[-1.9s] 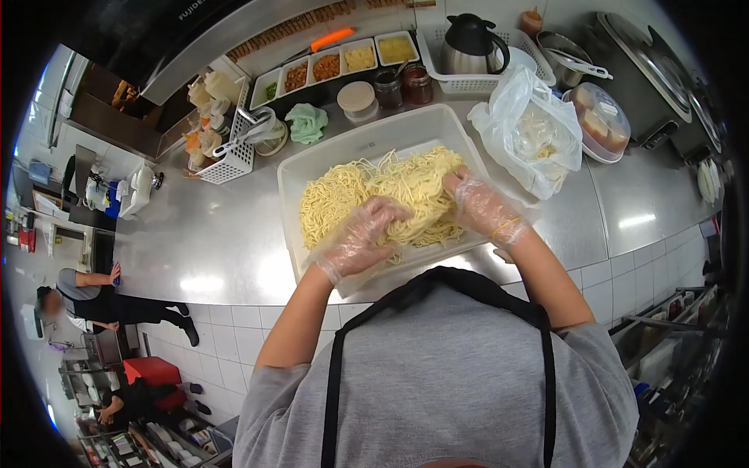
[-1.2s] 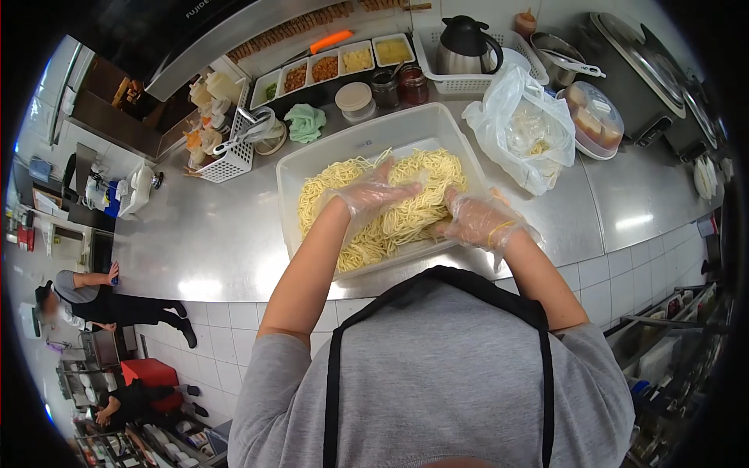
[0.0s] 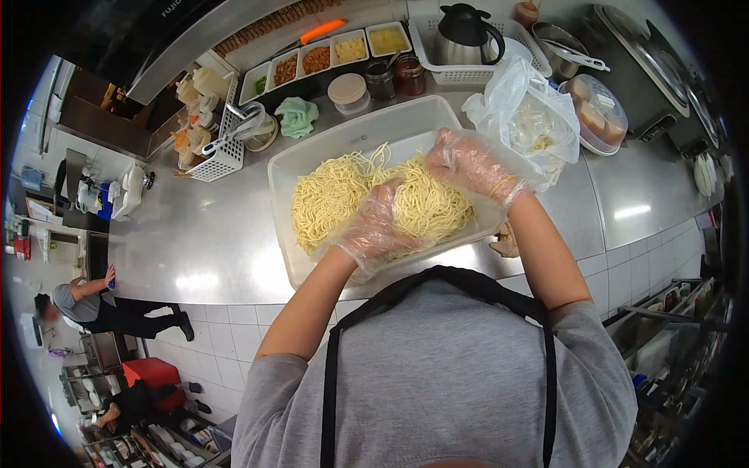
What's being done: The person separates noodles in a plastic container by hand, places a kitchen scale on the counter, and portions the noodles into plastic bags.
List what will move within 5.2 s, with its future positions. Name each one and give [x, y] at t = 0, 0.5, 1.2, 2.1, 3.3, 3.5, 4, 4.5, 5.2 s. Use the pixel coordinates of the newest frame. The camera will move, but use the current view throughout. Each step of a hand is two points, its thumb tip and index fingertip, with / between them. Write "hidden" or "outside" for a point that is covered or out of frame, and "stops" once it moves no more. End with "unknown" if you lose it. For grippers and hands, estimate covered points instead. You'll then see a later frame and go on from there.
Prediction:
yellow noodles: [386, 201] [386, 202] [408, 200] [407, 201] [408, 200] [407, 200] [406, 200] [394, 205] [398, 186]
left hand: [419, 246]/[401, 178] [418, 247]/[401, 180] [423, 244]/[402, 179] [421, 243]/[400, 180] [426, 243]/[400, 179] [426, 243]/[399, 179] [425, 243]/[400, 177] [411, 219]/[382, 165] [390, 152]/[384, 143]
right hand: [436, 168]/[436, 166] [435, 166]/[441, 163] [566, 127]/[553, 119] [574, 153]/[562, 125] [567, 144]/[560, 117] [575, 149]/[567, 131] [573, 149]/[570, 136] [463, 207]/[464, 178] [431, 190]/[439, 125]

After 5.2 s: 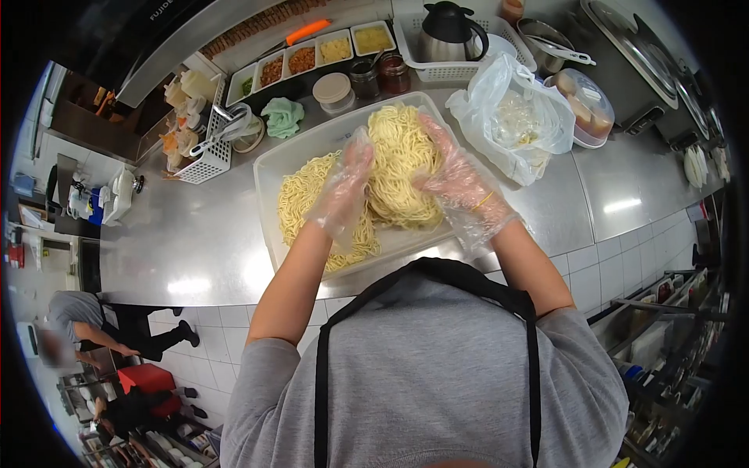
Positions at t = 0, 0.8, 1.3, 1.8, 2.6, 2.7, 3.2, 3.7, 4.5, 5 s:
yellow noodles: [380, 181] [372, 191] [367, 189] [368, 188] [374, 192] [373, 191] [362, 195] [367, 186] [365, 192] [373, 189]
left hand: [372, 148]/[367, 140] [398, 189]/[370, 149] [354, 186]/[321, 152] [376, 192]/[367, 168] [385, 145]/[387, 151] [377, 145]/[384, 150] [373, 202]/[350, 167] [420, 241]/[391, 184] [405, 216]/[387, 176] [372, 190]/[358, 168]
right hand: [414, 184]/[420, 120] [413, 221]/[410, 161] [428, 192]/[423, 150] [398, 183]/[397, 144] [411, 189]/[423, 131] [412, 185]/[415, 128] [400, 195]/[398, 144] [425, 207]/[410, 171] [426, 198]/[413, 165] [418, 187]/[413, 147]

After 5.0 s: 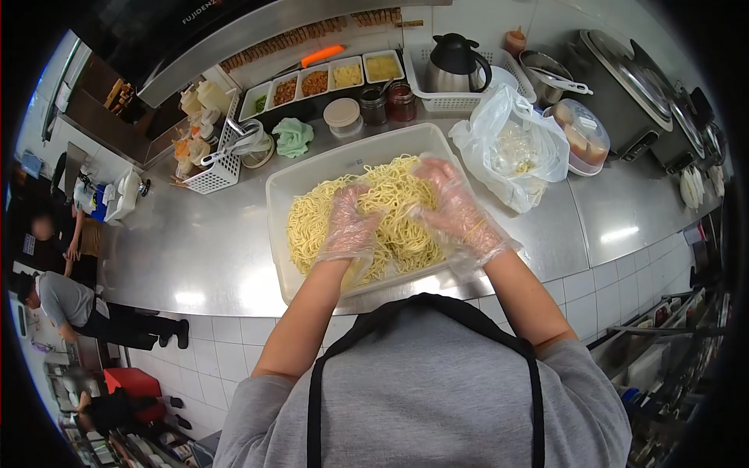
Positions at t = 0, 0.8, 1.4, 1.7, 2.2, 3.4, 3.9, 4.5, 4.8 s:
yellow noodles: [377, 211] [367, 223] [368, 216] [370, 218] [395, 216] [380, 213] [385, 215] [368, 215] [355, 206]
left hand: [376, 211]/[364, 190] [329, 192]/[306, 188] [316, 193]/[329, 202] [331, 189]/[348, 192] [352, 193]/[341, 176] [331, 191]/[325, 178] [358, 232]/[356, 194] [321, 205]/[308, 174] [296, 184]/[284, 143]
right hand: [420, 210]/[417, 172] [426, 216]/[409, 185] [362, 241]/[371, 218] [352, 218]/[354, 195] [392, 214]/[419, 179] [426, 189]/[420, 165] [393, 231]/[374, 207] [417, 206]/[401, 178] [419, 205]/[406, 178]

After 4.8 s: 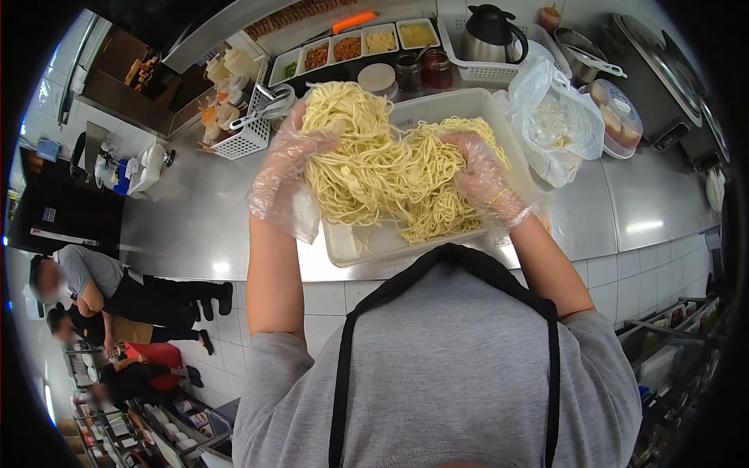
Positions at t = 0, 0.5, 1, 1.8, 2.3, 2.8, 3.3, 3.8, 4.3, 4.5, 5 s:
yellow noodles: [396, 166] [417, 174] [429, 179] [424, 178] [420, 179] [413, 180] [428, 179] [433, 181] [433, 169] [432, 172] [427, 185]
left hand: [337, 140]/[323, 100] [374, 144]/[352, 104] [420, 193]/[431, 154] [381, 154]/[371, 113] [378, 203]/[376, 165] [356, 186]/[358, 146] [414, 197]/[407, 141] [392, 170]/[386, 126] [393, 154]/[396, 101] [389, 151]/[392, 103] [386, 175]/[381, 123]
right hand: [459, 170]/[446, 141] [481, 174]/[485, 144] [475, 194]/[466, 159] [479, 176]/[477, 159] [476, 190]/[463, 161] [477, 185]/[468, 162] [468, 199]/[474, 142] [478, 174]/[471, 144] [492, 161]/[480, 138] [497, 163]/[480, 136] [461, 168]/[465, 126]

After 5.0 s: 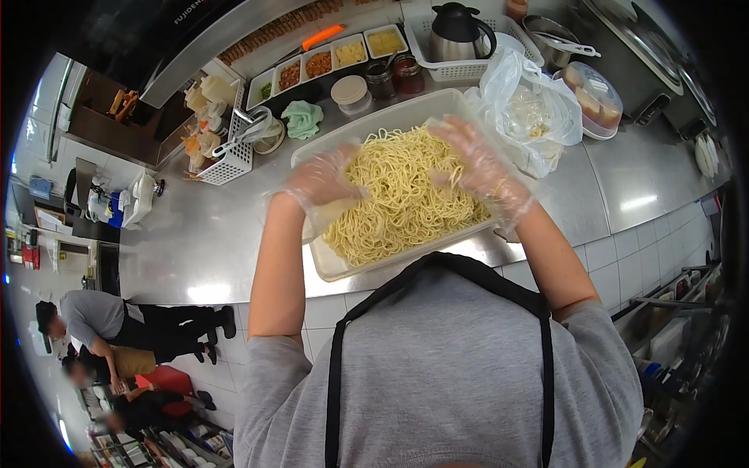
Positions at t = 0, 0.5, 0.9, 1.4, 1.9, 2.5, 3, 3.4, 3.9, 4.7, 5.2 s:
left hand: [361, 189]/[353, 137] [370, 177]/[374, 148] [365, 167]/[362, 120] [368, 211]/[364, 168] [352, 191]/[355, 157] [353, 135]/[339, 118] [374, 156]/[347, 115] [384, 172]/[370, 113] [355, 185]/[348, 147] [342, 161]/[342, 133] [347, 192]/[343, 148]
right hand: [435, 173]/[434, 130] [450, 168]/[431, 154] [424, 156]/[408, 128] [423, 203]/[402, 179] [427, 155]/[388, 130] [367, 213]/[347, 143] [384, 178]/[358, 135] [388, 154]/[378, 135] [426, 158]/[418, 136] [423, 150]/[401, 138] [451, 140]/[428, 100]

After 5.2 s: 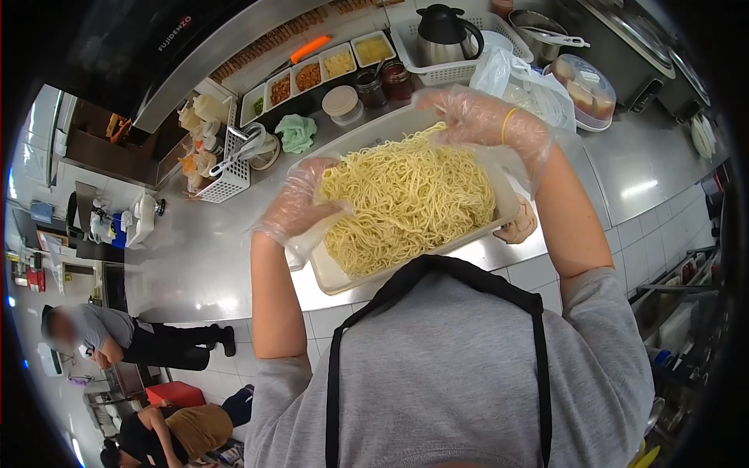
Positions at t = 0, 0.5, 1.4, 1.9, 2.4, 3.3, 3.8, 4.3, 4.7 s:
yellow noodles: [404, 199] [399, 196] [408, 202] [418, 203] stops
white plastic bag: [523, 94] [523, 94] [527, 107] [534, 85] [552, 93] stops
left hand: [343, 207]/[335, 163] [368, 212]/[368, 169] [367, 213]/[367, 177] [375, 214]/[368, 181] [351, 217]/[337, 171] [657, 99]/[650, 48] unknown
right hand: [442, 148]/[417, 108] [427, 199]/[416, 169] [491, 144]/[487, 133] [501, 117]/[500, 102] [676, 114]/[660, 87] unknown

